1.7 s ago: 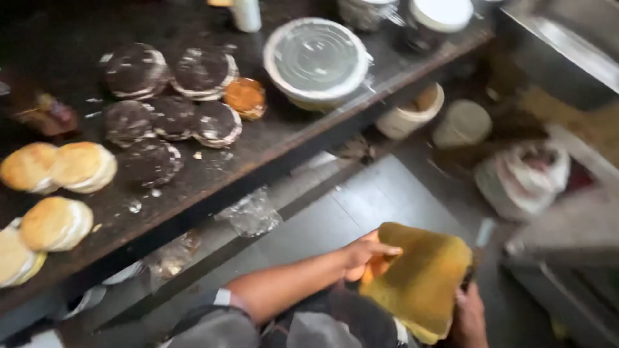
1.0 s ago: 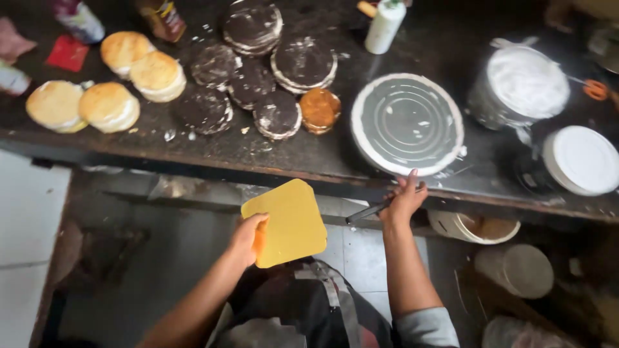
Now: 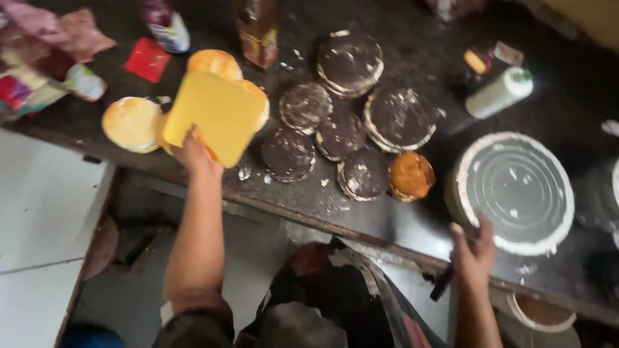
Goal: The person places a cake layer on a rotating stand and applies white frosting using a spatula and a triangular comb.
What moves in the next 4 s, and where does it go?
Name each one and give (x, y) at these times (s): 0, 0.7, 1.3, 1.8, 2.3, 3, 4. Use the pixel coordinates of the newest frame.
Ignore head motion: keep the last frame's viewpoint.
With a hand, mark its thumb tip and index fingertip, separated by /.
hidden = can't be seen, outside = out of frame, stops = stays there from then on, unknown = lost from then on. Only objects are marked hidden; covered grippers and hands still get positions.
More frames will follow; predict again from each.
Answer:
gold square cake boards: (213, 116) (218, 101) stops
black-handled metal spatula: (451, 273) (394, 250) (399, 222) (458, 257) (529, 260) (575, 308) outside
round grey cake turntable: (514, 193) (487, 209) (487, 209) (487, 209) (487, 209) (487, 209) (469, 221)
small orange-brown cake layer: (411, 175) (411, 175) (403, 182) (467, 207) (528, 215) (520, 218) (495, 229)
left hand: (194, 126)/(181, 121) (303, 166)/(297, 152) (398, 197)/(417, 176) (463, 233)/(489, 204) (522, 249)/(555, 222) (533, 247)/(557, 216) (457, 205)/(451, 193)
right hand: (455, 233)/(474, 219) (393, 275)/(402, 257) (393, 230)/(406, 216) (449, 267)/(468, 250) (523, 271)/(536, 254) (575, 332)/(583, 311) outside

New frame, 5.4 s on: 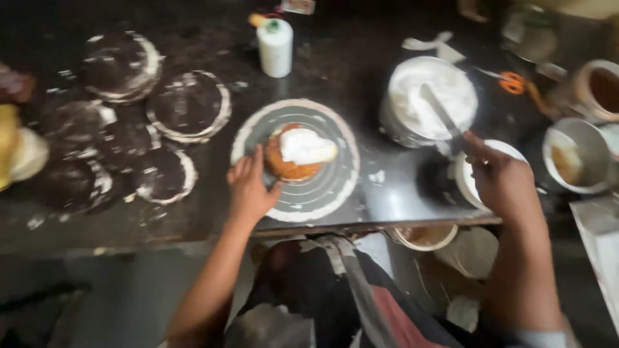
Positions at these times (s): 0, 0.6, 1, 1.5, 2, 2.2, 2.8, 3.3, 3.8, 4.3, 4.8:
black-handled metal spatula: (453, 128) (429, 140) (419, 123) (372, 138) (361, 137) (367, 130) (350, 134) (350, 152) (356, 142) (355, 132) (345, 148)
round grey cake turntable: (295, 159) (289, 154) (291, 153) (291, 145) (296, 148) (296, 150) (294, 149) (298, 148) (297, 150) (291, 147) (290, 142)
small orange-brown cake layer: (295, 154) (295, 154) (295, 154) (295, 154) (295, 154) (295, 154) (290, 145) (295, 144) (295, 144) (287, 140) (286, 135)
left hand: (276, 180)/(255, 145) (283, 176)/(265, 154) (288, 175)/(267, 156) (276, 179)/(241, 145) (247, 174)/(232, 161) (247, 176)/(232, 163) (253, 187)/(232, 163) (290, 177)/(264, 157) (293, 178)/(263, 158) (290, 164)/(272, 158) (280, 170)/(266, 158)
right hand: (473, 164)/(465, 138) (427, 137)/(422, 126) (424, 140)/(421, 119) (378, 164)/(361, 141) (370, 158)/(358, 138) (382, 155)/(371, 127) (365, 158)/(357, 134) (339, 158)/(339, 150) (343, 149)/(340, 134) (347, 148)/(352, 116) (346, 161)/(328, 142)

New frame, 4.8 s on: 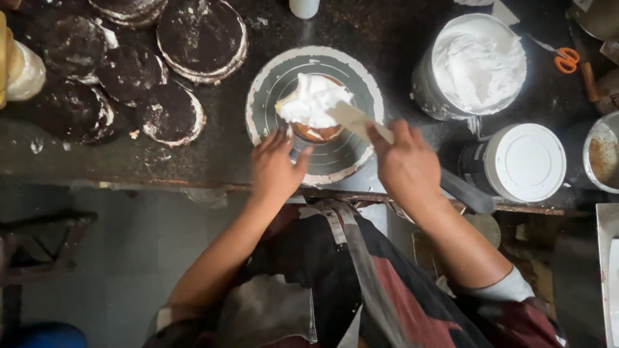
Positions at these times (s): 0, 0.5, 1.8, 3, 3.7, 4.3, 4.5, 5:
black-handled metal spatula: (385, 135) (388, 139) (379, 147) (363, 148) (362, 150) (520, 113) (495, 129) (454, 90)
round grey cake turntable: (314, 114) (315, 118) (313, 122) (318, 118) (321, 118) (308, 119) (316, 124) (300, 115)
left hand: (304, 148)/(290, 132) (278, 162)/(272, 161) (270, 158)/(267, 154) (279, 173)/(280, 177) (309, 206)/(311, 204) (286, 174)/(289, 183) (284, 174)/(287, 176) (239, 145)/(244, 142)
right hand: (383, 150)/(366, 125) (389, 158)/(378, 136) (386, 169)/(377, 145) (371, 171)/(367, 147) (369, 172)/(362, 145) (517, 116)/(509, 110) (494, 124)/(485, 115) (470, 102)/(457, 85)

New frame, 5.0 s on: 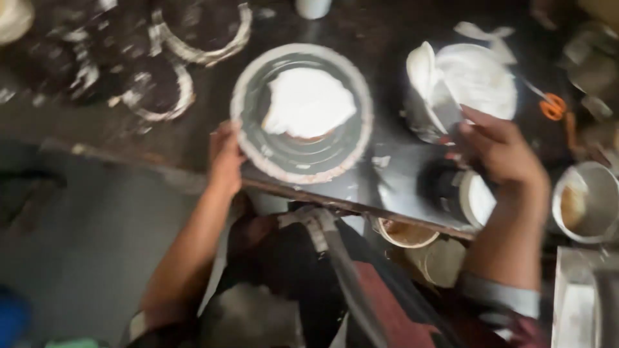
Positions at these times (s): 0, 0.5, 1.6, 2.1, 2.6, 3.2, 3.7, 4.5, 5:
black-handled metal spatula: (453, 118) (380, 93) (330, 78) (495, 115) (473, 148) (417, 130) (339, 59) (345, 69) (345, 40)
round grey cake turntable: (302, 113) (303, 110) (317, 109) (316, 120) (324, 120) (323, 122) (320, 117) (318, 115) (322, 121)
small orange-brown cake layer: (307, 104) (312, 104) (320, 107) (325, 114) (329, 113) (329, 113) (320, 115) (317, 107) (327, 113)
left hand: (235, 129)/(241, 128) (260, 149)/(265, 147) (277, 149)/(284, 148) (270, 164)/(275, 162) (273, 161)/(276, 165) (268, 154)/(273, 153) (279, 159)/(287, 155) (276, 157)/(283, 149) (276, 166)/(281, 159)
right hand: (465, 132)/(456, 115) (378, 104)/(373, 93) (294, 113)/(287, 113) (502, 134)/(506, 132) (477, 141)/(468, 134) (407, 138)/(401, 121) (296, 106)/(293, 101) (296, 121)/(299, 114) (370, 57)/(380, 60)

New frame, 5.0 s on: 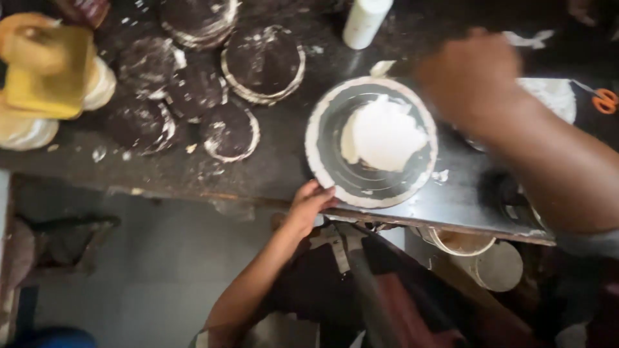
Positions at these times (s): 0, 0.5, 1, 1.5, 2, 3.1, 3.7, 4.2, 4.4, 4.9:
black-handled metal spatula: (411, 70) (536, 148) (507, 157) (482, 142) (416, 95) (407, 95) (524, 74) (519, 143) (513, 137) (420, 178)
small orange-brown cake layer: (381, 134) (381, 134) (381, 134) (381, 134) (368, 140) (366, 136) (370, 138) (380, 142) stops
left hand: (331, 190)/(333, 182) (328, 193)/(330, 187) (329, 189)/(330, 178) (322, 179)/(325, 178) (329, 184)/(333, 178) (332, 187)/(334, 182) (320, 193)/(322, 186) (319, 192)/(320, 193) (321, 192)/(322, 192) (328, 181)/(330, 178)
right hand: (440, 84)/(447, 85) (533, 152)/(532, 152) (511, 158)/(499, 147) (487, 163)/(473, 139) (372, 153)/(364, 145) (370, 158)/(368, 149) (547, 82)/(555, 84) (517, 141)/(513, 144) (519, 141)/(508, 142) (431, 198)/(421, 176)

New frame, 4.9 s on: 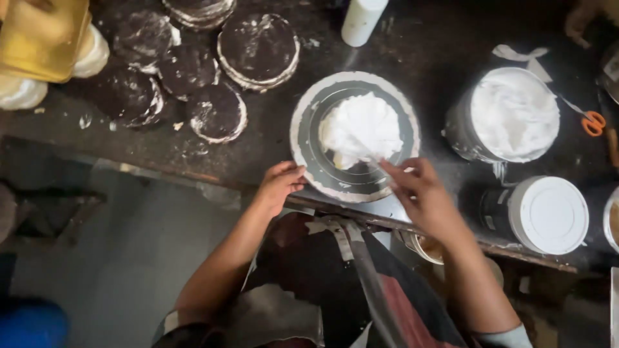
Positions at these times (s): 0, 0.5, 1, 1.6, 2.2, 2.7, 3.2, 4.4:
black-handled metal spatula: (383, 166) (357, 136) (368, 70) (381, 89) (374, 78) (369, 73) (386, 94) (378, 88)
round grey cake turntable: (355, 136) (344, 138) (341, 132) (338, 129) stops
small orange-brown cake layer: (361, 130) (361, 130) (339, 129) (337, 124) (337, 125) (330, 124) (334, 126) (337, 123)
left hand: (301, 169)/(304, 167) (295, 164)/(300, 166) (303, 170)/(308, 162) (302, 173)/(303, 157) (305, 180)/(309, 168) (303, 183)/(310, 169) (301, 182)/(308, 172) (258, 142)/(305, 148)
right hand: (391, 186)/(384, 164) (368, 147)/(349, 132) (329, 127)/(317, 123) (330, 136)/(319, 132) (331, 135)/(321, 126) (333, 133)/(323, 125) (335, 139)/(328, 134) (337, 144)/(332, 143)

